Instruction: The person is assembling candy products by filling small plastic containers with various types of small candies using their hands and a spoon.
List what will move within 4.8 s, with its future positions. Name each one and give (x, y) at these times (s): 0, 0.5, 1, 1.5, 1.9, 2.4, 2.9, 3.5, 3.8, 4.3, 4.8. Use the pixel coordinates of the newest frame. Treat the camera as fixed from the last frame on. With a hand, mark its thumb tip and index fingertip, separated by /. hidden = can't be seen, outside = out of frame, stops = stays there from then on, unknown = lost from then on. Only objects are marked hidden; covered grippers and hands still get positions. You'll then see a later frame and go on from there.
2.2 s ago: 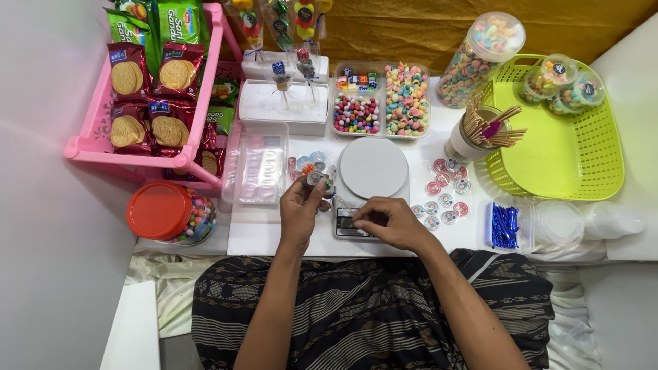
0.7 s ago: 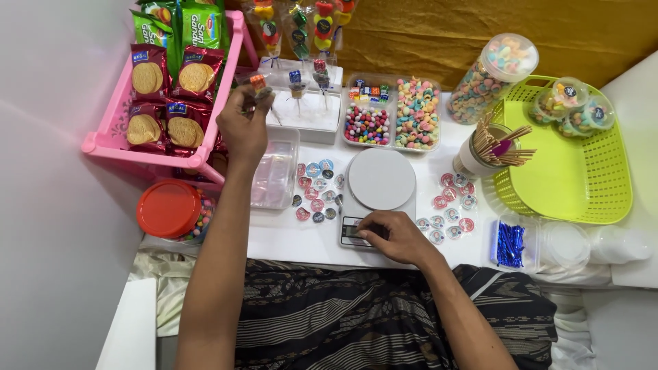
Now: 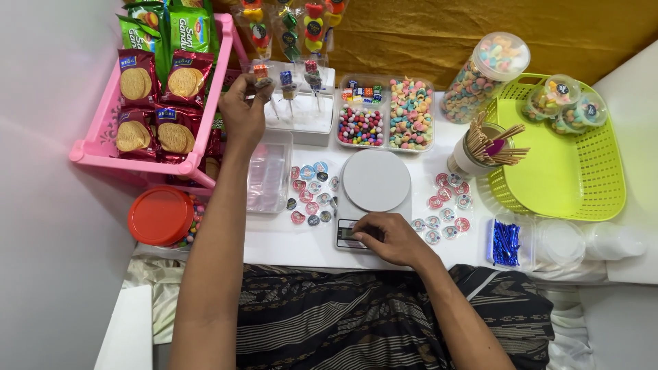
wrapped candy skewer with orange top: (263, 83) (254, 83) (250, 87) (251, 85) (249, 81) (253, 80) (250, 80) (244, 83) (245, 83) (246, 84) (254, 89)
left hand: (272, 83)/(265, 83) (260, 83)/(255, 81) (269, 98)/(257, 90) (268, 106)/(264, 98) (260, 107)/(265, 96) (265, 110)/(269, 101) (264, 109)/(269, 100) (265, 101)/(270, 100) (262, 102)/(265, 91) (260, 101)/(261, 96) (259, 104)/(264, 99)

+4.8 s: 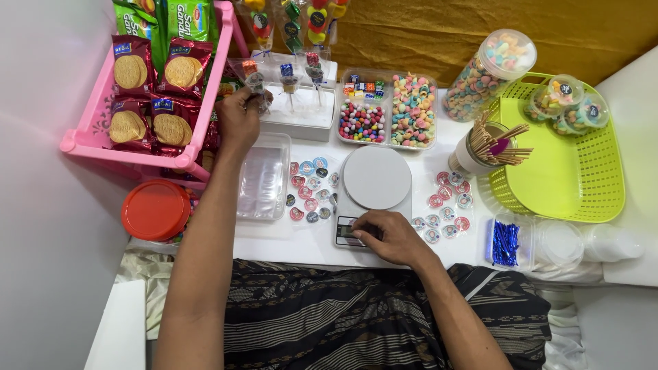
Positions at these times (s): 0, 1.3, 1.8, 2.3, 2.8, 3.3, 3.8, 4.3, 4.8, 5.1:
left hand: (258, 96)/(264, 91) (263, 100)/(267, 94) (275, 104)/(257, 79) (319, 139)/(231, 84) (376, 218)/(379, 181) (376, 210)/(383, 199) (377, 211)/(383, 201) (343, 198)/(331, 186) (332, 204)/(330, 191) (328, 204)/(330, 201)
right hand: (357, 232)/(355, 229) (357, 231)/(356, 228) (357, 232)/(356, 228) (359, 233)/(357, 229) (364, 229)/(363, 231) (391, 197)/(387, 200) (385, 204)/(384, 201) stops

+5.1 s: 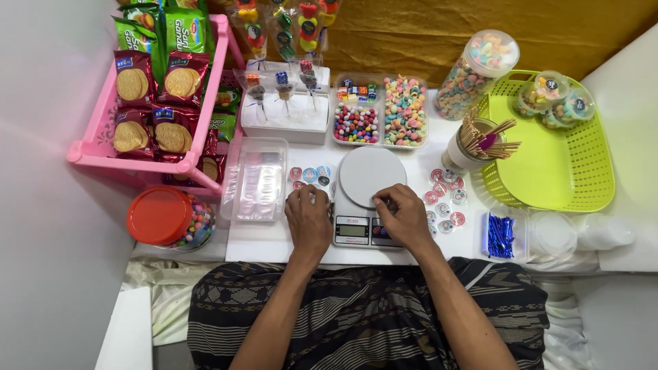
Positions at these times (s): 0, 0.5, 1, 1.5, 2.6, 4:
left hand: (324, 204)/(326, 201) (320, 198)/(326, 188) (283, 179)/(289, 178) (226, 183)/(215, 167) (363, 222)/(347, 184) (359, 216)/(330, 190)

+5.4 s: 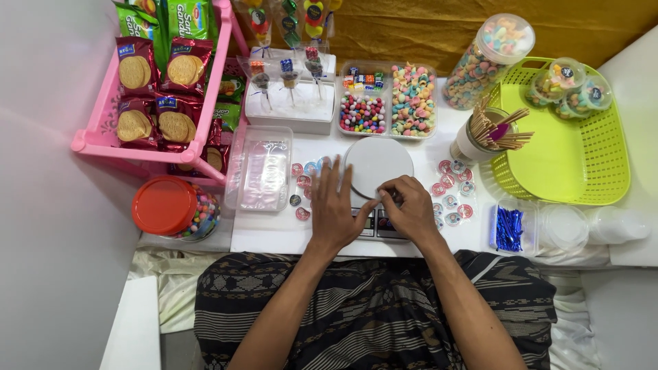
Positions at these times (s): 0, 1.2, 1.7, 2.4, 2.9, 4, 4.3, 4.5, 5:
left hand: (380, 201)/(351, 166) (373, 202)/(379, 184) (373, 202)/(379, 184) (374, 203)/(380, 184) (374, 204)/(381, 185) (368, 206)/(375, 185) stops
right hand: (380, 192)/(380, 192) (379, 193)/(378, 193) (379, 194)/(378, 193) (379, 195)/(379, 193) (383, 195)/(382, 195) (545, 205)/(570, 206) (533, 211)/(564, 203) (549, 218)/(562, 203) (563, 211)/(568, 204)

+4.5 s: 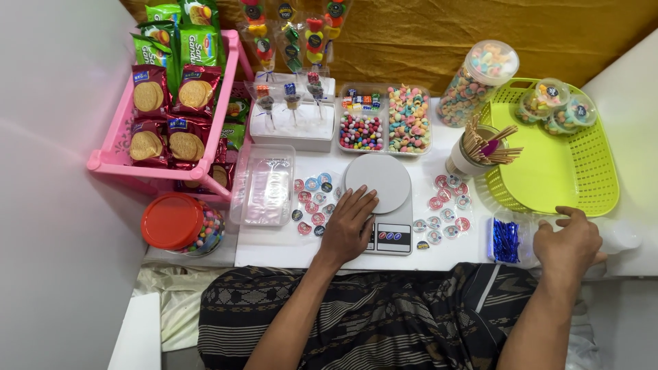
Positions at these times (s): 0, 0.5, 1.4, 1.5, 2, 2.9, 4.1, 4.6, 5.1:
small clear cup with hinged lid: hidden hidden hidden hidden hidden hidden (631, 226) (621, 220) (469, 204)
right hand: (545, 228)/(557, 213) (558, 221)/(563, 214) (609, 233)/(633, 225) (605, 232)/(633, 223) (600, 235)/(645, 233) (606, 223)/(648, 232) (618, 222)/outside (640, 216)/outside (483, 190)/(452, 180)

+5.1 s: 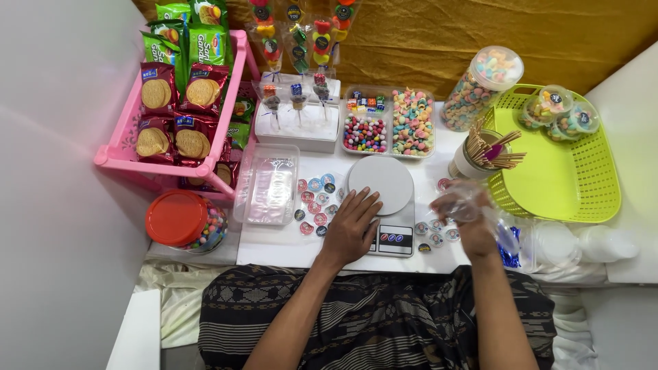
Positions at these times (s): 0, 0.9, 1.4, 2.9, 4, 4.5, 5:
small clear cup with hinged lid: (471, 206) (409, 230) (384, 234) (354, 202) (353, 196) stops
left hand: (379, 219)/(382, 201) (396, 240)/(394, 213) (383, 228)/(381, 210) (378, 218)/(361, 190) stops
right hand: (485, 192)/(454, 182) (405, 204)/(394, 213) (403, 210)/(392, 222) (390, 224)/(385, 202) (435, 195)/(427, 191) (516, 182)/(506, 179) (480, 179)/(497, 154)

